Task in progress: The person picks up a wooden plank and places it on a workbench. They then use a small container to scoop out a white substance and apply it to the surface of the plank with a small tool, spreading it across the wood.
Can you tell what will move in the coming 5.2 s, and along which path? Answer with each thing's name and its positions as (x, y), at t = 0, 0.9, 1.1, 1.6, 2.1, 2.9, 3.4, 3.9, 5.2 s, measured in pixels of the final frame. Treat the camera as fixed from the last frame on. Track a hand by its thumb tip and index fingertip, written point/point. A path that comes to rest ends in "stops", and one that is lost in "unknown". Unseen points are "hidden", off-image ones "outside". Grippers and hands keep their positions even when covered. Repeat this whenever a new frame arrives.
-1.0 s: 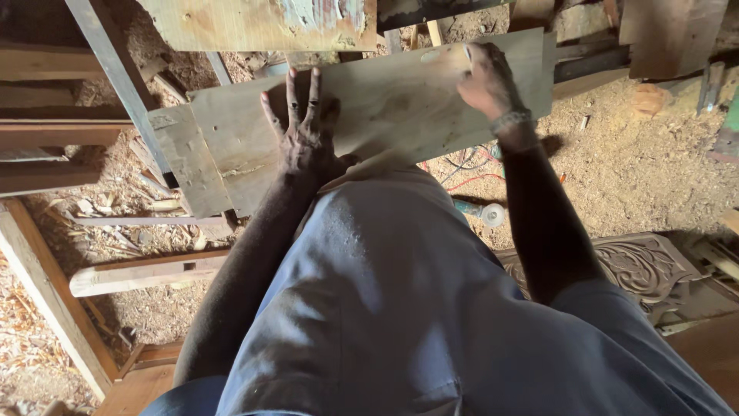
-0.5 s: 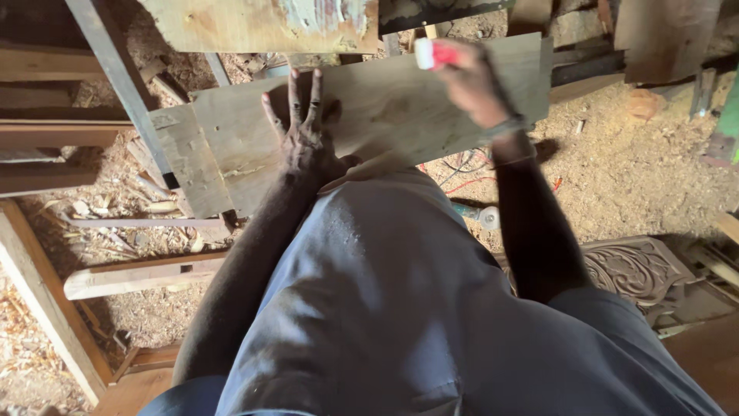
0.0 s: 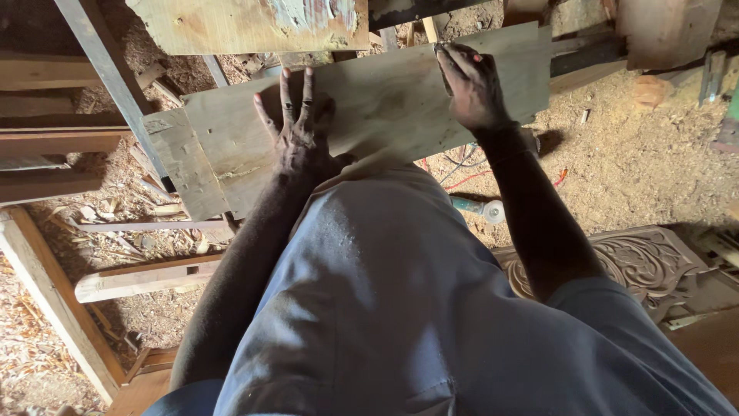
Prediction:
wide pale wooden plank: (352, 119) (356, 115) (356, 114) (365, 112) (366, 112) (357, 116) stops
small red and white scraper card: (448, 53) (428, 45) (506, 31) (483, 44) (520, 40) (525, 32) (459, 36) (494, 42) (512, 52)
right hand: (456, 71)/(444, 48) (433, 56)/(423, 49) (498, 48)/(503, 16) (492, 80)/(486, 37) (525, 60)/(513, 34) (528, 33)/(528, 27) (465, 39)/(458, 32) (509, 60)/(494, 34) (516, 70)/(517, 44)

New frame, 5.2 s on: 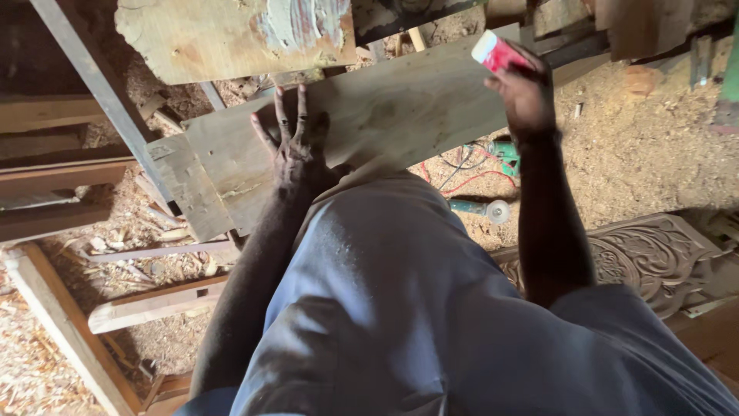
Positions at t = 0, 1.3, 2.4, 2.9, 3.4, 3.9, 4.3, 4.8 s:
wide pale wooden plank: (350, 127) (305, 139) (292, 157) (302, 148) (294, 149) (302, 146) (297, 153) (313, 148)
small red and white scraper card: (494, 53) (277, 177) (236, 190) (196, 209) (204, 213) (248, 197) (215, 192) (225, 206)
left hand: (353, 169)/(326, 120) (172, 207)/(190, 211) (180, 204)/(200, 202) (195, 201)/(198, 191) (192, 197)/(201, 191) (191, 199)/(198, 195) (179, 204)/(197, 211) (182, 202)/(197, 207)
right hand: (499, 70)/(498, 45) (291, 188)/(266, 166) (272, 206)/(243, 201) (220, 217)/(200, 214) (230, 230)/(211, 221) (258, 209)/(248, 204) (235, 204)/(222, 200) (243, 216)/(228, 213)

